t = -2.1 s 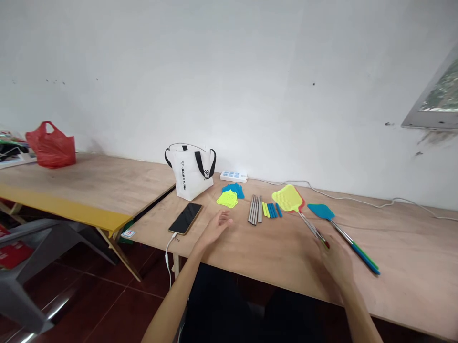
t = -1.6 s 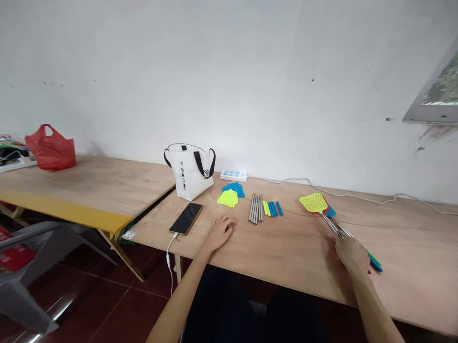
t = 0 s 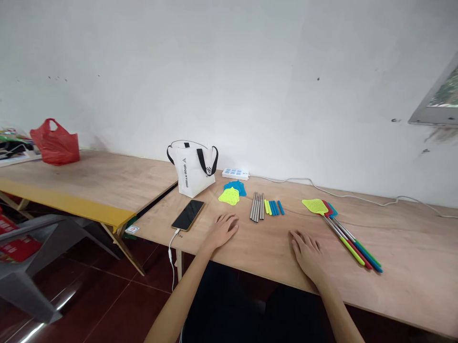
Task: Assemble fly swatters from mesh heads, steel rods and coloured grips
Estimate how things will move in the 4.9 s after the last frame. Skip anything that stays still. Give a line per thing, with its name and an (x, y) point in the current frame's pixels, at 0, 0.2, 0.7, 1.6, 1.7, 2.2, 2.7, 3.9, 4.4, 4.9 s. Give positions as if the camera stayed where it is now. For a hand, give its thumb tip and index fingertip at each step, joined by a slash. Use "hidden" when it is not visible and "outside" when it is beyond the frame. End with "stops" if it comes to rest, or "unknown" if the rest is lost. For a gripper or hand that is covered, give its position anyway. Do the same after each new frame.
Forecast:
left hand: (237, 226)/(240, 220) (237, 226)/(240, 220) (237, 227)/(240, 220) (237, 226)/(240, 220) (237, 226)/(240, 220) (237, 226)/(240, 220) (237, 226)/(240, 220) (237, 227)/(240, 220) (236, 226)/(240, 220) (256, 228)/(255, 204)
right hand: (295, 243)/(291, 232) (295, 243)/(291, 233) (331, 242)/(330, 231) (346, 249)/(345, 241) (346, 249)/(345, 241) (345, 249)/(343, 240) (344, 249)/(341, 238) (292, 243)/(288, 232) stops

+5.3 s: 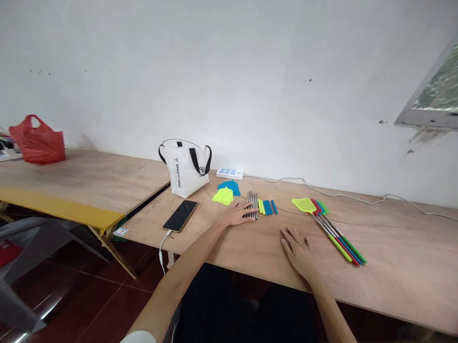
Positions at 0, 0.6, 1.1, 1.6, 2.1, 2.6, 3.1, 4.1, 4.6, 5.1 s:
steel rod: (255, 206) (255, 206) (254, 206) (253, 205) (254, 215) (266, 250) (250, 247) (241, 245) stops
steel rod: (257, 206) (257, 206) (256, 206) (255, 205) (257, 215) (270, 250) (251, 244) (242, 242) stops
yellow grip: (260, 206) (260, 206) (260, 206) (260, 206) (260, 206) (260, 206) (260, 206) (260, 206) (256, 204) (258, 222)
yellow grip: (263, 207) (263, 207) (263, 207) (263, 207) (263, 207) (263, 207) (263, 207) (263, 207) (261, 206) (263, 223)
left hand: (254, 220)/(258, 210) (257, 219)/(261, 209) (258, 219)/(259, 210) (258, 217)/(257, 209) (259, 229)/(261, 219) (268, 266)/(281, 256) (265, 247)/(257, 245) (260, 251)/(253, 245) stops
right hand: (284, 242)/(281, 231) (284, 241)/(280, 231) (284, 242)/(281, 232) (283, 241)/(280, 232) (283, 242)/(281, 231) (284, 243)/(280, 232) (283, 242)/(280, 231) (271, 229)/(266, 220) (258, 213)/(256, 212) (270, 233)/(262, 230)

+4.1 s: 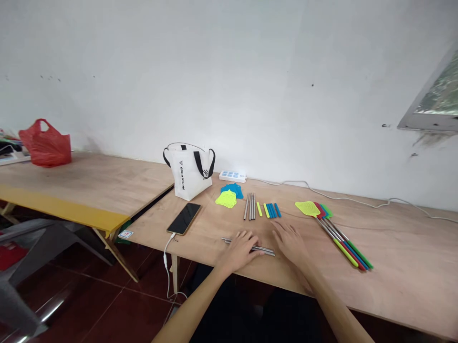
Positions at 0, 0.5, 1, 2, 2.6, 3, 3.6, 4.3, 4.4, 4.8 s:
yellow grip: (259, 209) (261, 207) (264, 225) (276, 248) (276, 248) (276, 248) (276, 248) hidden hidden hidden
yellow grip: (266, 211) (266, 209) (268, 226) (278, 243) stops
blue grips: (273, 210) (273, 210) (273, 210) (273, 211) (264, 207) stops
yellow mesh head: (226, 199) (226, 199) (226, 199) (226, 199) (226, 199) (228, 198) (224, 203) (216, 217) (214, 220) (208, 231)
yellow mesh head: hidden hidden hidden hidden hidden (231, 196) (226, 201) (221, 213) (220, 215) (217, 224)
left hand: (265, 254)/(258, 249) (265, 256)/(258, 249) (265, 255)/(259, 249) (263, 253)/(259, 247) (253, 231)/(250, 227) (237, 204)/(224, 190) (231, 208)/(220, 197) unknown
right hand: (276, 232)/(271, 223) (262, 215)/(260, 215) (275, 236)/(267, 233) (268, 217)/(270, 206) (259, 212)/(259, 204) (269, 229)/(271, 215) (265, 258)/(258, 250) (267, 252)/(260, 247) stops

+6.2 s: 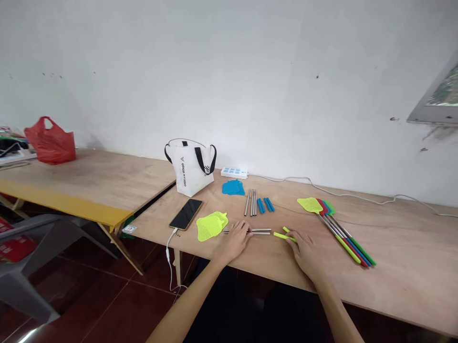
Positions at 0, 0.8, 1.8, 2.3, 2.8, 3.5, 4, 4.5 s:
yellow grip: (285, 237) (271, 241) (271, 240) (269, 237) (269, 237) (269, 241) (270, 238) (268, 234)
yellow grip: (292, 234) (292, 234) (292, 234) (292, 235) (280, 236) (271, 239) (272, 232) (270, 229)
right hand: (289, 239)/(285, 235) (277, 244)/(270, 240) (275, 243)/(272, 239) (293, 237)/(293, 233) (283, 240)/(277, 237) (275, 243)/(267, 239) (290, 247)/(275, 229) (277, 240)/(274, 236)

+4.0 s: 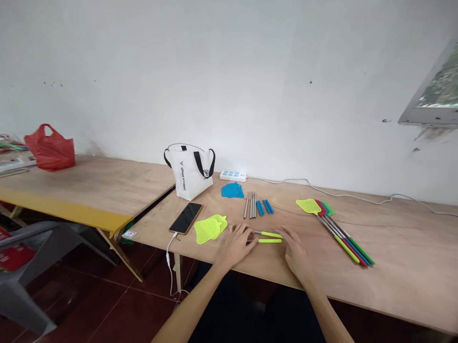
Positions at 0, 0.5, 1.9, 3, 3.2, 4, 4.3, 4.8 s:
left hand: (256, 238)/(254, 237) (246, 238)/(253, 236) (252, 245)/(249, 251) (261, 253)/(257, 259) (256, 251)/(250, 256) (257, 246)/(252, 252) stops
right hand: (290, 249)/(275, 231) (276, 243)/(274, 238) (284, 244)/(277, 234) (282, 243)/(280, 241) (283, 243)/(280, 238) (282, 245)/(276, 238) (281, 244)/(276, 239) (283, 243)/(279, 239)

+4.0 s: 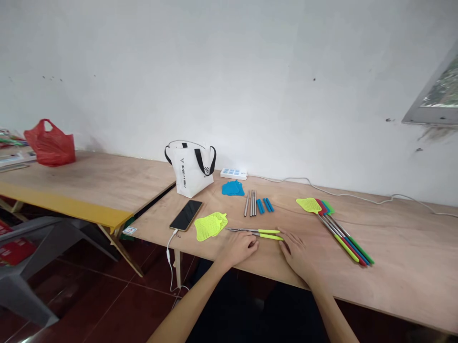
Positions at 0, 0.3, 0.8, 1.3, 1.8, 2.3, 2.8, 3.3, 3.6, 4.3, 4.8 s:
steel rod: (247, 233) (248, 234) (250, 234) (251, 233) (251, 232) (250, 231) (251, 234) (251, 232) (251, 232) (261, 244) (272, 241)
steel rod: (245, 230) (247, 228) (251, 224) (255, 225) stops
yellow grip: (271, 236) (272, 237) (273, 236) (275, 236) (275, 236) (275, 238) (276, 240) (273, 243) (278, 247) (291, 257) (305, 262)
yellow mesh head: (208, 227) (208, 227) (208, 227) (208, 227) (208, 227) (216, 223) (216, 223) (217, 231) (222, 222) (227, 216) (233, 219)
left hand: (257, 243)/(253, 250) (257, 244)/(251, 250) (257, 243)/(251, 250) (257, 243)/(251, 250) (257, 244)/(251, 250) (219, 231)/(221, 226) (214, 234)/(209, 217) (213, 226)/(220, 213) (224, 216)/(221, 213) (227, 206)/(225, 205) (233, 206)/(231, 209)
right hand: (282, 243)/(276, 236) (281, 242)/(277, 237) (283, 241)/(280, 238) (284, 240)/(282, 238) (283, 240)/(282, 238) (278, 242)/(281, 241) (279, 243)/(276, 240) (269, 246)/(266, 239) (261, 248)/(260, 241) (263, 245)/(264, 249) (271, 241)/(263, 232)

